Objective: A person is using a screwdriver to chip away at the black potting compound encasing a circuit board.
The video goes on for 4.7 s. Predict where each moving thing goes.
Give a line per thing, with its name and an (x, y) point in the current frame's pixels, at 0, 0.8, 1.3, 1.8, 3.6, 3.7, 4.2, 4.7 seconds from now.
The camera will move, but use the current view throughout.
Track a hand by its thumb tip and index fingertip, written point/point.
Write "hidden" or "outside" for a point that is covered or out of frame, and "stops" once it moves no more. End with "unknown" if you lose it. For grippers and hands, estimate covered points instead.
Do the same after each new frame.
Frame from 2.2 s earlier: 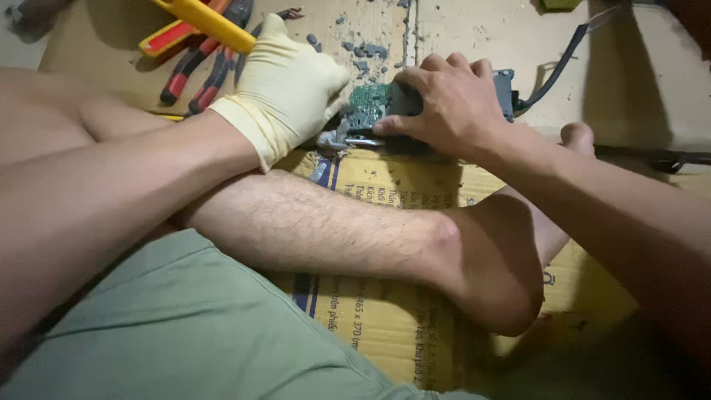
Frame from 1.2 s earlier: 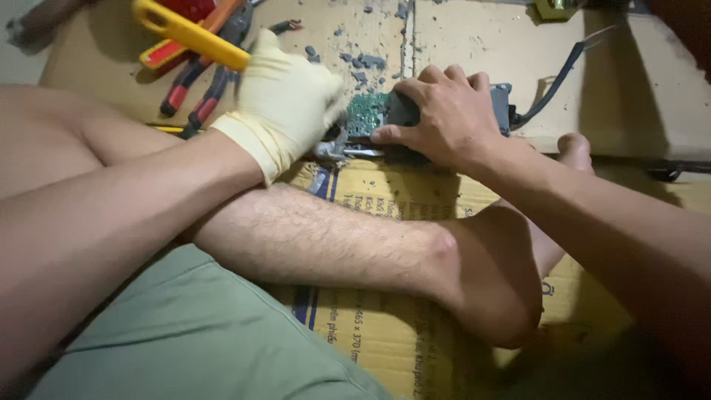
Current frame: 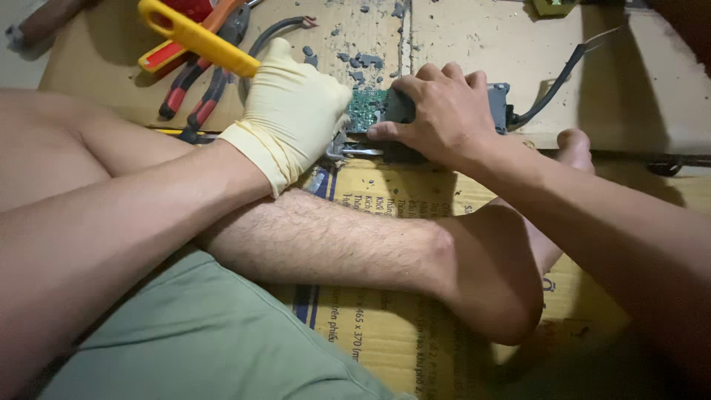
yellow-handled knife: (253, 68) (236, 109) (237, 68) (332, 14) stops
green circuit board in black potting: (427, 111) (426, 108) (425, 107) (424, 110) (445, 87) (446, 88) (455, 82) hidden
red and black pliers: (206, 78) (206, 78) (206, 78) (217, 65) (305, 91) (311, 94) (314, 98) (343, 91)
short black cable with strain relief: (256, 42) (256, 42) (256, 42) (256, 42) (323, 3) (322, 8) (341, 42) hidden
left hand: (343, 112)/(324, 110) (316, 99)/(307, 95) (287, 65)/(303, 40) (209, 74)/(207, 53) (313, 129)/(302, 142) (324, 129)/(317, 143) (335, 132)/(329, 148) (374, 143)/(375, 129)
right hand: (366, 132)/(396, 87) (366, 118)/(412, 89) (366, 127)/(410, 91) (369, 123)/(412, 86) (372, 17)/(374, 27) (372, 20)/(383, 25) outside unknown

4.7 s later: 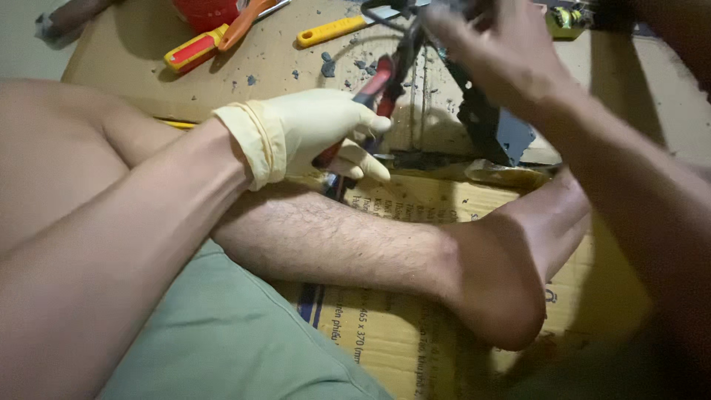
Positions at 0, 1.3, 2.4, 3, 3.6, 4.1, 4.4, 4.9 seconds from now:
green circuit board in black potting: hidden (484, 118) (472, 131) (467, 143) (452, 119) (454, 126) stops
red and black pliers: (380, 89) (390, 90) (364, 90) (392, 102) (388, 77) (379, 96) (376, 100) (374, 102)
short black cable with strain relief: hidden (372, 35) (367, 26) (358, 30) (366, 15) (357, 18) stops
left hand: (392, 145)/(392, 133) (386, 128)/(364, 123) (341, 102)/(334, 70) (392, 134)/(360, 112) (378, 112)/(363, 98) (376, 127)/(356, 119) (371, 121)/(346, 110) (371, 107)/(353, 103)

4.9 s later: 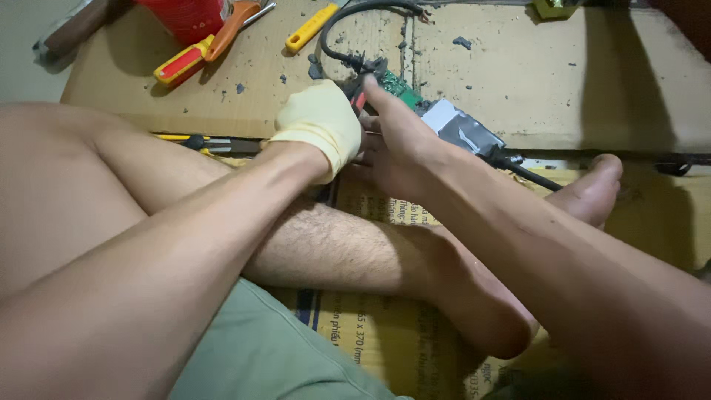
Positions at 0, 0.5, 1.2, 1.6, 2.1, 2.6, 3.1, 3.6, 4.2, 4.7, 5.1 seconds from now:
green circuit board in black potting: (438, 119) (449, 90) (463, 83) (448, 98) (448, 98) (448, 98) (448, 98) (448, 98) (448, 98) (415, 137) (411, 107)
red and black pliers: (358, 100) (372, 63) (390, 44) (369, 59) (325, 39) (253, 64) (270, 119) (311, 141) (306, 129) (264, 93) (257, 61)
short black cable with strain relief: (330, 22) (334, 28) (343, 8) (327, 10) (327, 10) (309, 20) (304, 17) hidden hidden hidden hidden
left hand: (358, 105)/(341, 102) (364, 75)/(354, 82) (368, 69)/(368, 86) (372, 94)/(365, 99) (339, 102)/(350, 112) (289, 93)/(298, 83) (295, 156)/(302, 143) (331, 184)/(340, 172) (326, 162)/(328, 154) (293, 127)/(289, 113) (258, 86)/(256, 77)
right hand: (366, 78)/(340, 123) (363, 23)/(342, 48) (371, 0)/(359, 47) (358, 7)/(337, 56) (376, 52)/(363, 60) (325, 72)/(337, 77) (349, 62)/(354, 69) outside (379, 123)/(388, 121) (384, 162)/(416, 121) (401, 146)/(407, 97)

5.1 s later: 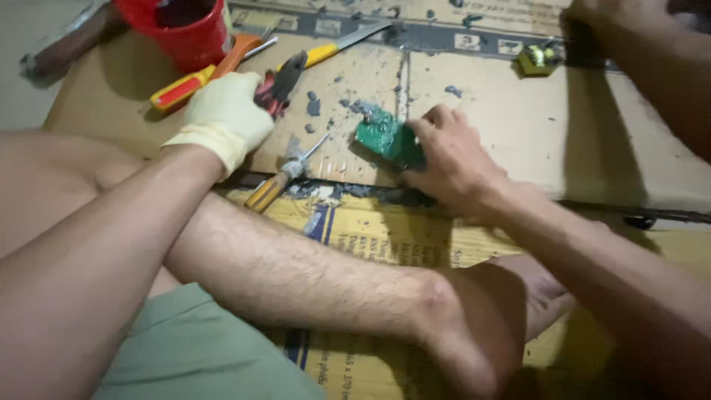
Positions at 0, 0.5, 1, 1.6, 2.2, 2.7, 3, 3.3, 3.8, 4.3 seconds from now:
green circuit board in black potting: (422, 156) (434, 148) (434, 151) (416, 148) (412, 146) (424, 155) (428, 154) (429, 153) (434, 152) (436, 148)
amber-handled flat screwdriver: (289, 172) (307, 158) (294, 142) (286, 140) (287, 147) (323, 199) (342, 193) (346, 191) (351, 195) (353, 187)
left hand: (263, 110)/(260, 99) (327, 158)/(289, 141) (296, 122)/(293, 130) (290, 97)/(305, 107) (306, 123)/(311, 127) (337, 161)/(348, 170) (351, 168)/(368, 157) (352, 166)/(369, 157) (354, 170)/(369, 175) (354, 172)/(369, 180)
right hand: (403, 181)/(411, 133) (410, 167)/(436, 141) (418, 168)/(443, 149) (399, 157)/(412, 127) (398, 169)/(401, 113) (385, 154)/(389, 115) stops

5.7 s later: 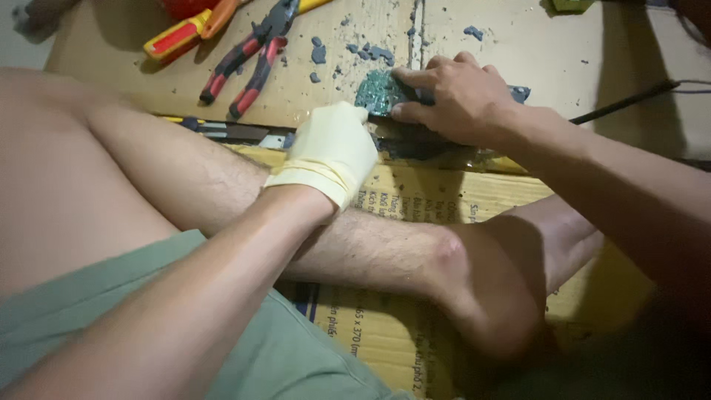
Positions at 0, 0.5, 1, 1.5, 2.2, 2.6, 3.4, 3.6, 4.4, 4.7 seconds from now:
left hand: (356, 140)/(372, 142) (351, 139)/(363, 143) (339, 133)/(352, 146) (349, 137)/(362, 132) (351, 129)/(362, 132) (350, 122)/(365, 121) (365, 124)/(374, 118) (359, 129)/(371, 115) (360, 129)/(380, 132) (369, 122)/(380, 123)

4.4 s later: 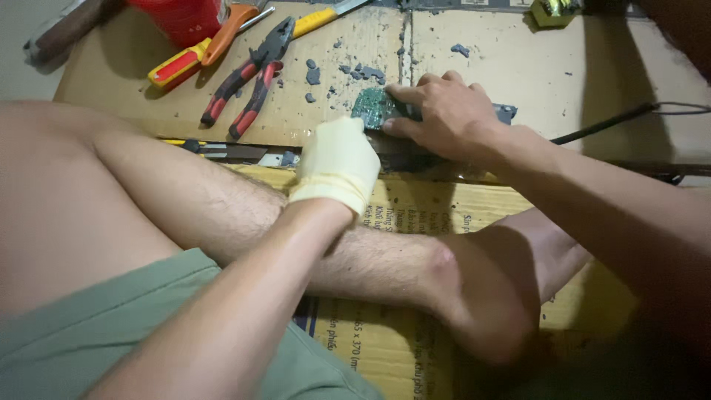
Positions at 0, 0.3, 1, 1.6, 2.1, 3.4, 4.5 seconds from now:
left hand: (352, 146)/(372, 148) (362, 138)/(373, 139) (344, 129)/(352, 140) (349, 133)/(354, 141) (359, 126)/(357, 120) (366, 139)/(377, 141) (370, 152)/(374, 156)

